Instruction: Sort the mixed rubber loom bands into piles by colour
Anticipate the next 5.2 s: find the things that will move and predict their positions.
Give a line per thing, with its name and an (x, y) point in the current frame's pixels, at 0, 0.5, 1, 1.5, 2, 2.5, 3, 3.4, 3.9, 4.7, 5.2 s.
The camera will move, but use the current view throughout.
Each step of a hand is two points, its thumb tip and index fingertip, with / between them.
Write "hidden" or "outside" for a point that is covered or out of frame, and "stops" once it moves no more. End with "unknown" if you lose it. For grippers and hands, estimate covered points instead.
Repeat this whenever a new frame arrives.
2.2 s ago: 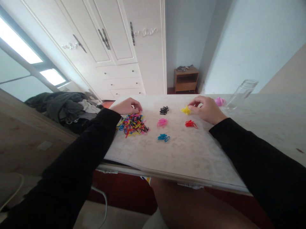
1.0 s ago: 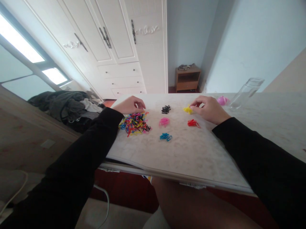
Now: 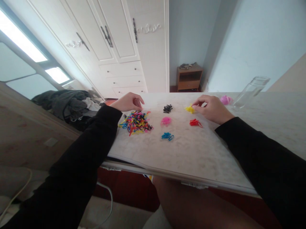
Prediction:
yellow loom band: hidden hidden hidden hidden hidden hidden (177, 112) (199, 103) (194, 108) hidden hidden
red loom band: hidden hidden hidden (157, 107) (164, 107) (172, 108) (175, 112) (176, 109) (175, 110) (177, 113) (189, 112)
left hand: (143, 111)/(143, 106) (143, 113)/(144, 108) (143, 107)/(144, 100) (159, 106)/(155, 99) (170, 105)/(169, 101) (176, 109)/(170, 102) (180, 115)/(174, 108) (179, 112)/(173, 107) (178, 113)/(173, 108) (179, 116)/(174, 110) (177, 112)/(172, 108)
right hand: (192, 107)/(193, 109) (193, 107)/(192, 109) (193, 107)/(192, 109) (186, 107)/(185, 110) (188, 107)/(187, 110) (184, 109)/(181, 110) (179, 113)/(178, 115) (200, 101)/(201, 103) (196, 107)/(197, 108) (182, 113)/(179, 112) (188, 113)/(190, 114)

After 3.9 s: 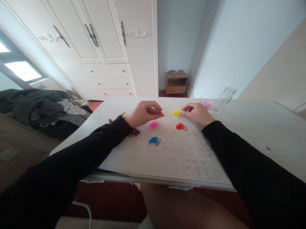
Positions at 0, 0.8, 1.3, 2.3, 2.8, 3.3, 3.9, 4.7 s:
red loom band: (163, 115) (164, 117) (175, 116) hidden hidden hidden hidden hidden
left hand: (165, 118)/(160, 113) (166, 120)/(161, 115) (164, 117)/(160, 113) (139, 110)/(137, 111) (134, 117)/(132, 117) (130, 119)/(130, 120) (130, 116)/(127, 116) (134, 115)/(135, 116)
right hand: (182, 112)/(183, 112) (168, 118)/(166, 116) (175, 117)/(176, 118) (182, 118)/(181, 118) (182, 117)/(181, 118) (181, 118)/(181, 119) stops

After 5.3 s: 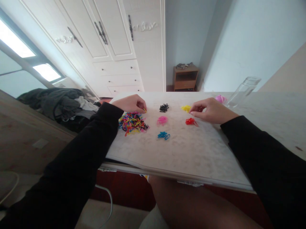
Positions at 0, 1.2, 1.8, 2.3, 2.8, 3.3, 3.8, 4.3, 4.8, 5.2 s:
red loom band: (145, 111) (170, 117) (195, 119) (192, 119) hidden hidden hidden hidden hidden hidden
yellow loom band: hidden (168, 118) (169, 118) (169, 118) (168, 118) (174, 109) (191, 107) (187, 109) hidden hidden
left hand: (145, 114)/(145, 113) (171, 120)/(169, 119) (171, 120)/(167, 118) (171, 120)/(167, 118) (169, 120)/(169, 115) (171, 120)/(169, 113) stops
right hand: (191, 114)/(192, 116) (171, 118)/(170, 120) (195, 115)/(194, 116) (193, 117)/(192, 118) (177, 127)/(169, 124) (180, 115)/(176, 114) (192, 107)/(190, 109) (189, 108)/(187, 110) (175, 124)/(169, 121) (176, 122)/(168, 118)

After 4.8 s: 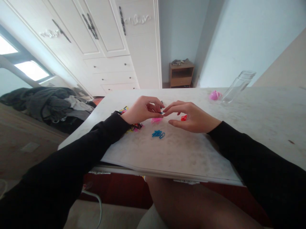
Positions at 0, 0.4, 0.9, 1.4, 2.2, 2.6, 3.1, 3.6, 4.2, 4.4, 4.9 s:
blue loom band: (162, 114) (162, 114) (164, 113) (164, 132) (167, 134) stops
left hand: (166, 117)/(163, 110) (166, 117)/(164, 109) (164, 114)/(162, 105) (162, 109)/(159, 100) (159, 106)/(154, 101) (157, 106)/(158, 103) (139, 111)/(137, 113) (136, 118)/(136, 118) (139, 113)/(138, 111) (139, 112)/(138, 110) (143, 113)/(142, 108)
right hand: (170, 121)/(163, 119) (170, 120)/(162, 116) (170, 116)/(166, 116) (166, 134)/(163, 133) (167, 130)/(166, 131) stops

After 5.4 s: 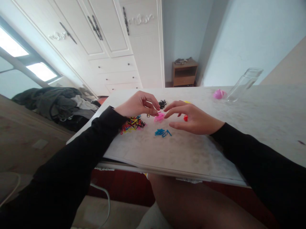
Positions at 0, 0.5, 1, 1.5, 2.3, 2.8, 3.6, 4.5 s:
yellow loom band: (148, 115) (150, 109) hidden hidden (162, 104) (162, 105) (162, 110) (160, 108)
left hand: (160, 116)/(157, 109) (162, 106)/(156, 100) (164, 101)/(157, 99) (163, 100)/(157, 98) (163, 103)/(159, 101) (164, 104)/(163, 103) (164, 110)/(164, 102) (162, 108)/(162, 100)
right hand: (169, 125)/(164, 121) (168, 118)/(164, 118) (161, 121)/(150, 113) (163, 115)/(155, 110) (169, 110)/(161, 108) (168, 112)/(160, 109) (169, 109)/(162, 104) (171, 109)/(168, 108)

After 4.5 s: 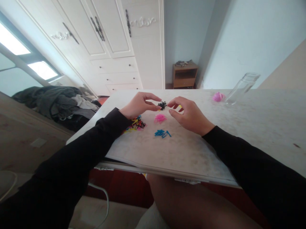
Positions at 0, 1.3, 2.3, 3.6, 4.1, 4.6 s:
yellow loom band: (160, 109) (163, 108) (185, 103) hidden hidden hidden
blue loom band: hidden hidden (152, 118) (154, 117) (157, 116) (164, 117)
left hand: (163, 110)/(162, 102) (165, 111)/(163, 105) (164, 109)/(160, 105) (156, 119)/(156, 114) (160, 120)/(160, 114) (166, 120)/(163, 113)
right hand: (171, 111)/(168, 110) (168, 112)/(162, 112) (187, 103)/(184, 105) (186, 104)/(185, 107) (186, 104)/(185, 107) (167, 118)/(165, 119)

